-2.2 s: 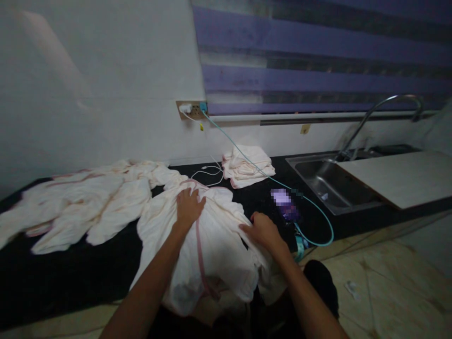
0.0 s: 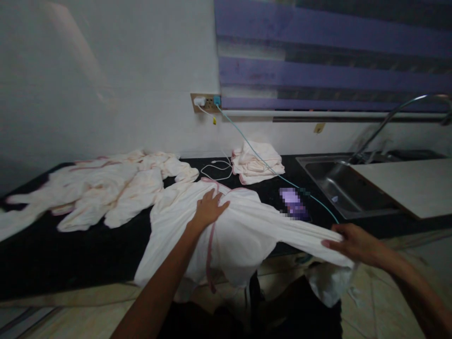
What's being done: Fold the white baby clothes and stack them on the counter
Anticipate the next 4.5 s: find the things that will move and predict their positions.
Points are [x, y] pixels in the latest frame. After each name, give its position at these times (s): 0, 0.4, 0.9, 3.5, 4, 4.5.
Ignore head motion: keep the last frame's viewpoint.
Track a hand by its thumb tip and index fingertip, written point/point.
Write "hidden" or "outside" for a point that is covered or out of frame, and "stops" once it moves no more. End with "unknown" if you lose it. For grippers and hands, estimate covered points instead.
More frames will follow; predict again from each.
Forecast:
white baby garment with pink trim: [212, 233] [214, 232] [227, 235] [226, 232] stops
left hand: [228, 202]/[222, 195] [227, 198]/[217, 189] [282, 201]/[281, 202] [246, 187]/[244, 178] stops
right hand: [324, 244]/[333, 246] [346, 225]/[344, 223] [319, 159]/[324, 162] [357, 180]/[359, 178] unknown

